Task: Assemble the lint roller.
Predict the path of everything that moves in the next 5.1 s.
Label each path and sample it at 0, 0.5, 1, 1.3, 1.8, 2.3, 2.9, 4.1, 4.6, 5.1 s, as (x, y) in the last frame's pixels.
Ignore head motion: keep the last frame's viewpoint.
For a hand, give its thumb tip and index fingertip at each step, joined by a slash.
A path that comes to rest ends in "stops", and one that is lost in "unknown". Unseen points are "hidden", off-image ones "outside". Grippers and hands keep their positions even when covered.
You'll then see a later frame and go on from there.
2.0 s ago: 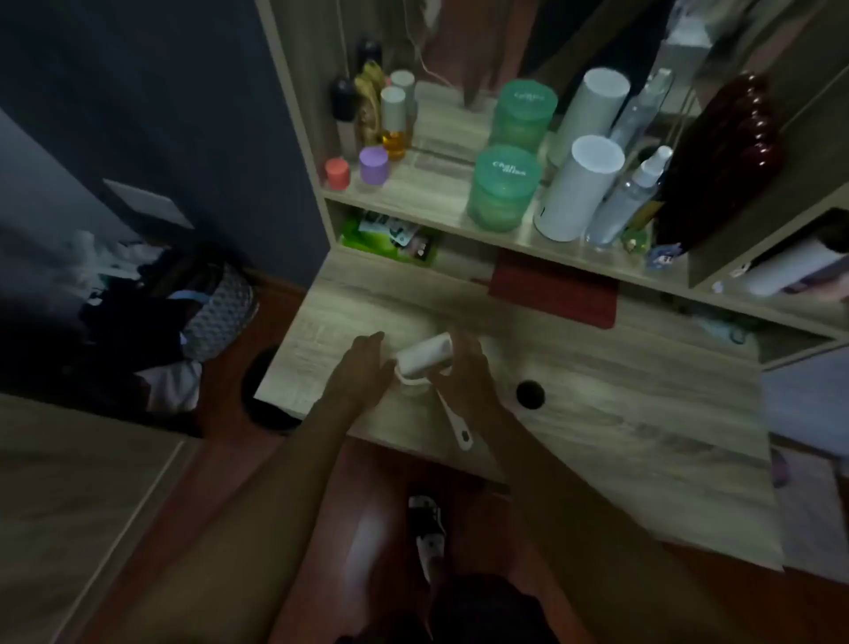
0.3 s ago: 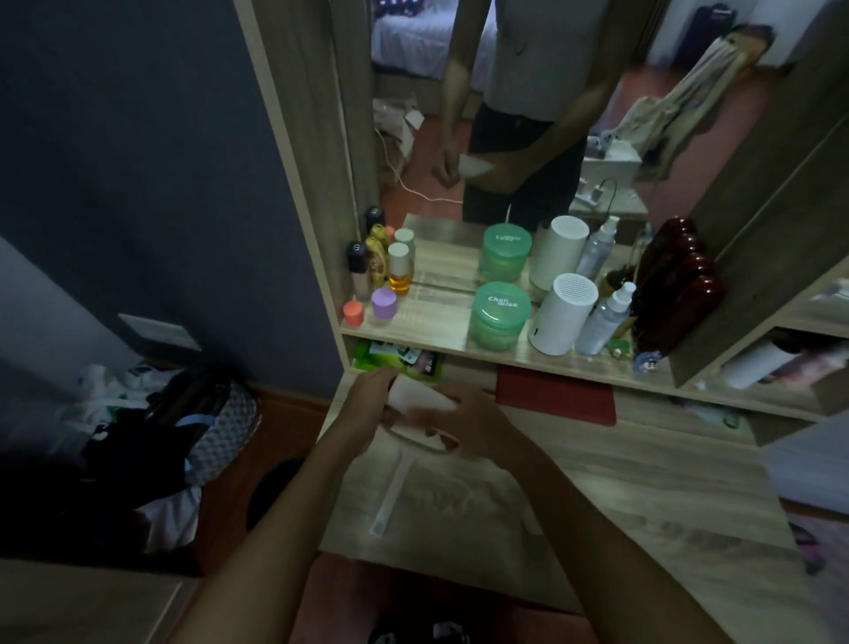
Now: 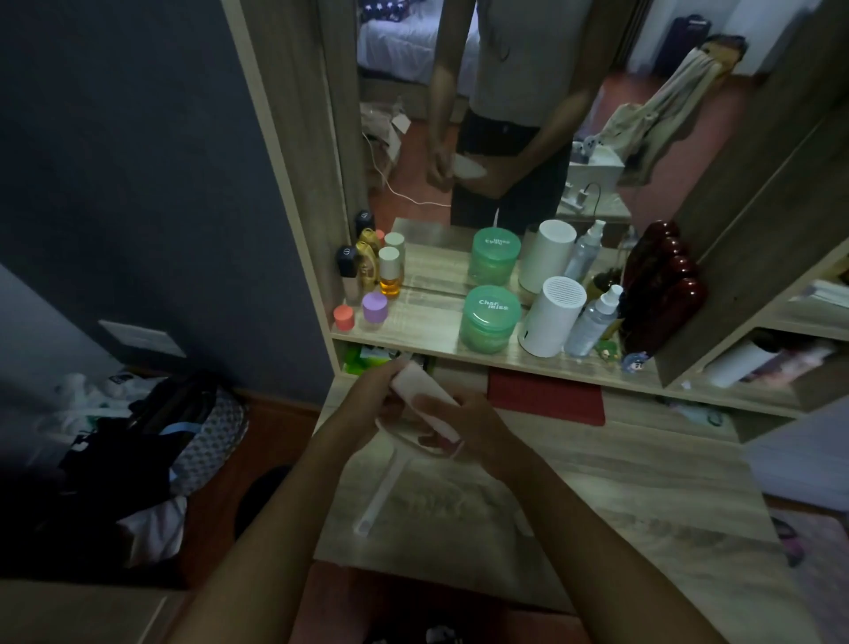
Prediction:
white Y-shaped lint roller handle: (397, 465) (425, 486) (427, 484) (422, 488) (422, 488) (422, 488) (422, 488) (422, 488) (410, 476) (427, 503)
white lint roll (used): (424, 397) (462, 371) (453, 402) (430, 413) (415, 417) (430, 436) (385, 452) (328, 493) (332, 474) (273, 468)
small white round end cap: hidden hidden hidden hidden (379, 427) (355, 491) stops
left hand: (405, 359)/(406, 381) (379, 411)/(397, 436) (384, 419)/(396, 444) (391, 395)/(410, 400) (381, 419)/(395, 420) (352, 478)/(343, 470) (360, 423)/(366, 428) (289, 486)/(296, 498) (294, 468)/(301, 475) (239, 471)/(241, 475)
right hand: (408, 403)/(413, 400) (451, 380)/(453, 387) (438, 414)/(447, 407) (421, 428)/(439, 419) (403, 431)/(427, 419) (423, 438)/(434, 431) (382, 452)/(384, 441) (410, 544)/(394, 526) (422, 497)/(413, 484) (365, 454)/(385, 412)

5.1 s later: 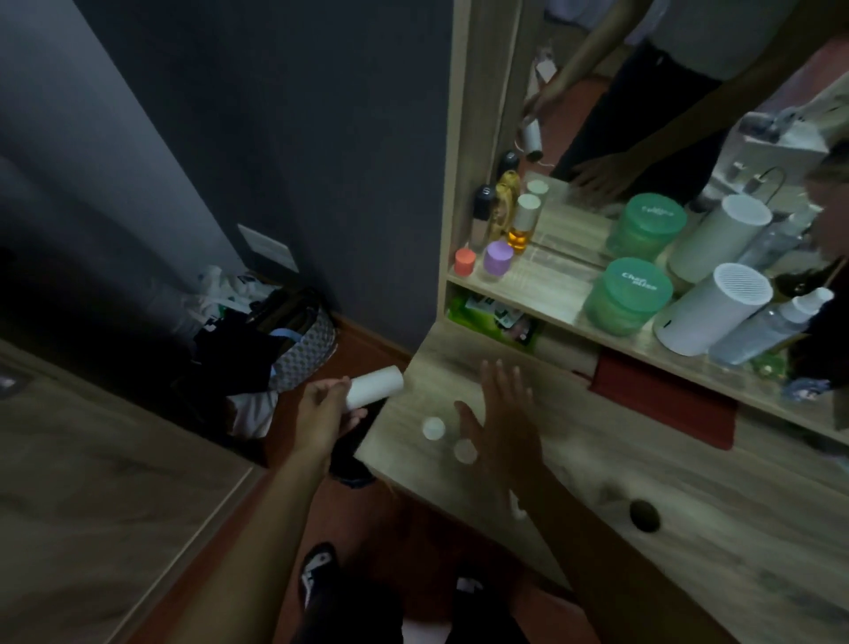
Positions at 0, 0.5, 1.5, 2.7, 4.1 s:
white lint roll (used): (373, 388) (281, 358) (345, 428) (243, 431) hidden
white lint roll (fresh): (631, 515) (631, 515) (631, 515) (631, 515) (530, 442)
left hand: (346, 381)/(345, 385) (266, 365)/(274, 347) (338, 449)/(348, 436) (311, 296)/(304, 241) (454, 415)/(451, 398)
right hand: (461, 400)/(486, 366) (310, 377)/(349, 350) (341, 460)/(374, 445) (337, 320)/(398, 291) (537, 439)/(538, 429)

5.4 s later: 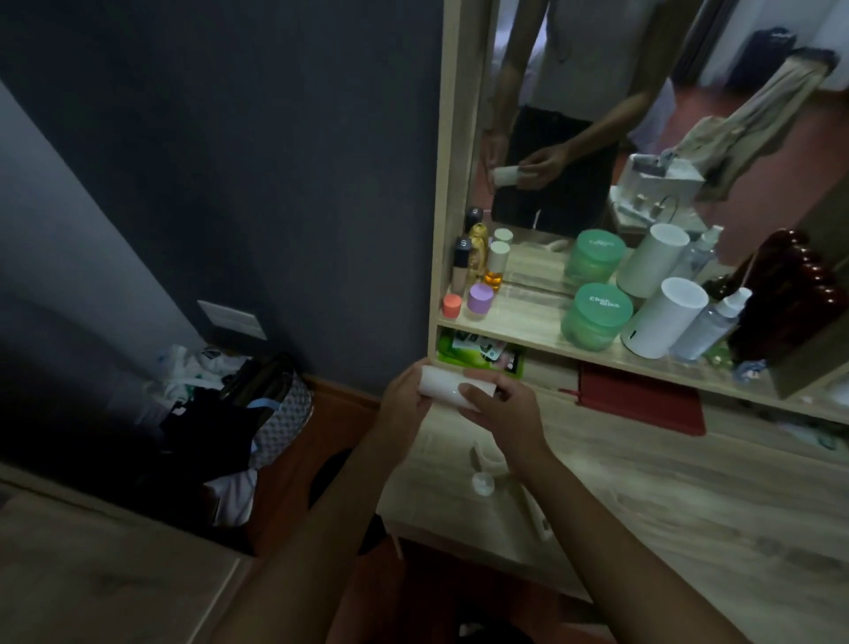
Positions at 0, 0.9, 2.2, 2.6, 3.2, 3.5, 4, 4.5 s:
white Y-shaped lint roller handle: (531, 505) (531, 505) (531, 505) (531, 505) (531, 505) (531, 505) (524, 472) (534, 420)
white lint roll (fresh): (455, 388) (471, 363) (491, 369) (499, 377) (517, 380) (505, 377) (498, 389) (520, 383)
small white round end cap: (483, 483) (483, 483) (479, 385) (476, 398) (472, 405) (470, 400) (461, 411) (474, 415)
left hand: (435, 363)/(442, 366) (436, 342)/(448, 354) (448, 349)/(469, 361) (454, 360)/(480, 373) (468, 373)/(485, 382) (460, 348)/(491, 359) (451, 358)/(473, 371) (463, 353)/(490, 366)
right hand: (463, 389)/(465, 376) (497, 384)/(488, 382) (484, 384)/(480, 371) (486, 391)/(478, 368) (491, 383)/(477, 381) (511, 380)/(489, 383) (526, 472)/(526, 458) (503, 441)/(517, 362)

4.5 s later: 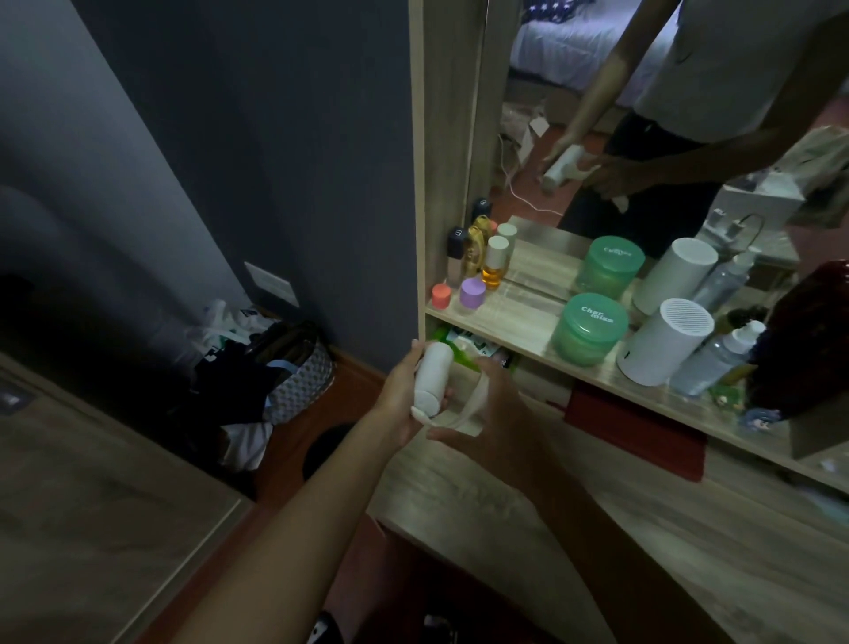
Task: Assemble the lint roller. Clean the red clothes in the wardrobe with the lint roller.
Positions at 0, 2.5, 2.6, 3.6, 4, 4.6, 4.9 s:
white Y-shaped lint roller handle: (464, 420) (479, 383) (482, 362) outside outside outside outside
white lint roll (fresh): (432, 376) (451, 361) (443, 339) outside outside outside outside
small white round end cap: (424, 405) (434, 388) (425, 370) outside outside outside outside
wooden sliding wardrobe door: (93, 511) (93, 511) (93, 511) (93, 511) (93, 511) outside outside
left hand: (419, 341)/(446, 359) (461, 319)/(473, 304) (446, 302)/(460, 292) outside outside outside outside
right hand: (424, 434)/(469, 359) (469, 316)/(461, 312) (460, 315)/(462, 298) outside outside outside outside

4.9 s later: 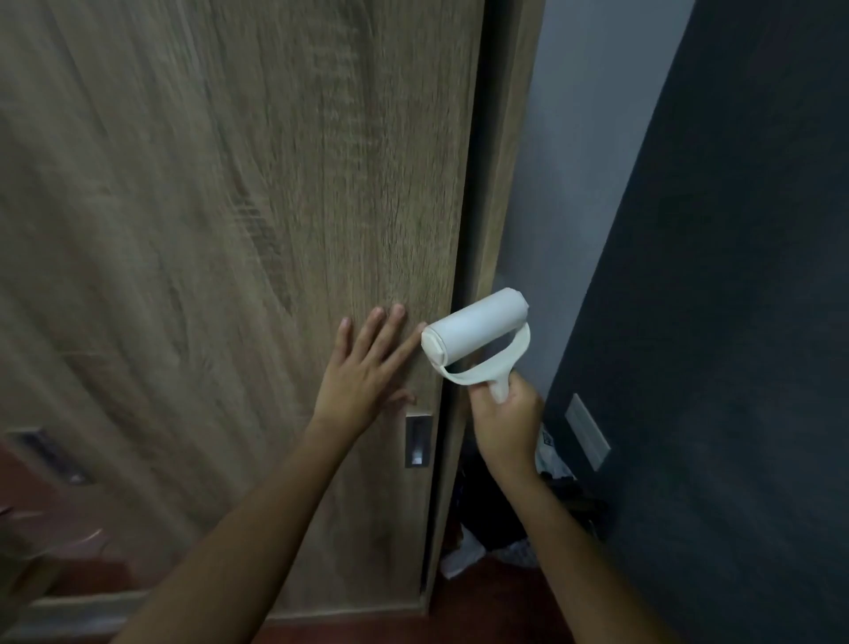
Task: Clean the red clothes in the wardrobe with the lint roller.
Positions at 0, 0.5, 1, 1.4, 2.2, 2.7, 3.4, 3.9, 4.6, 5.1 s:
white Y-shaped lint roller handle: (495, 373) (435, 351) (334, 319) (263, 328) (226, 315) (212, 327) (299, 290) (182, 264) (140, 310) (173, 262)
white lint roll (fresh): (476, 325) (412, 305) (310, 272) (241, 288) (194, 290) (181, 304) (275, 265) (153, 233) (104, 275) (149, 222)
small white round end cap: (432, 345) (370, 329) (266, 291) (194, 301) (160, 294) (150, 306) (250, 266) (109, 241) (56, 289) (103, 225)
wooden sliding wardrobe door: (245, 292) (119, 274) outside outside outside outside outside stops
red polo shirt on a pink hanger: hidden hidden (285, 262) (285, 262) (285, 262) (285, 262) (267, 279) (183, 311) (186, 294) (171, 306)
left hand: (408, 392)/(415, 320) (321, 395)/(315, 322) (246, 363)/(202, 291) (169, 370)/(101, 293) (22, 371)/outside outside (134, 321)/(134, 330) outside outside outside
right hand: (472, 372)/(491, 404) (411, 355)/(415, 375) (316, 333)/(319, 356) (247, 338)/(260, 340) (217, 321)/(227, 348) (197, 334)/(211, 356) (292, 298)/(294, 315) (181, 280)/(179, 277) (138, 323)/(142, 321) (167, 277)/(167, 276)

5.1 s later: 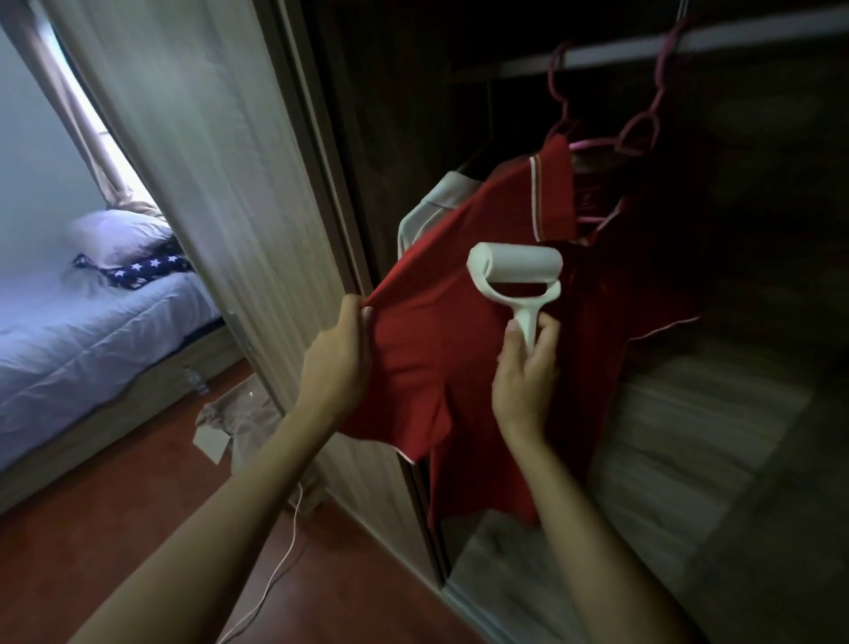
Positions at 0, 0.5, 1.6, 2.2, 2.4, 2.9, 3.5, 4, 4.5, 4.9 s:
white Y-shaped lint roller handle: (525, 308) (491, 394) (546, 351) (592, 317) (555, 360) (580, 316) (645, 257) (662, 259) (624, 270) (556, 427)
white lint roll (fresh): (517, 263) (482, 359) (538, 308) (582, 280) (544, 332) (570, 287) (643, 222) (662, 224) (622, 237) (546, 409)
small white round end cap: (479, 260) (449, 365) (494, 314) (549, 280) (520, 329) (547, 281) hidden hidden hidden hidden
red polo shirt on a pink hanger: (497, 332) (498, 318) (508, 288) (505, 316) (500, 318) (503, 316) (507, 321) (508, 324) (499, 318) (506, 314)
left hand: (374, 307)/(366, 316) (362, 290)/(353, 298) (400, 323)/(382, 284) (408, 339)/(426, 266) (385, 317)/(422, 269) (397, 311)/(424, 270) (380, 321)/(417, 262) (378, 330)/(419, 265) (378, 319)/(417, 258) (382, 318)/(420, 259)
right hand: (515, 324)/(515, 321) (488, 409)/(497, 395) (539, 373)/(555, 362) (588, 338)/(584, 322) (555, 377)/(555, 363) (574, 333)/(574, 323) (638, 273)/(637, 268) (655, 271)/(656, 265) (622, 289)/(623, 283) (555, 435)/(557, 437)

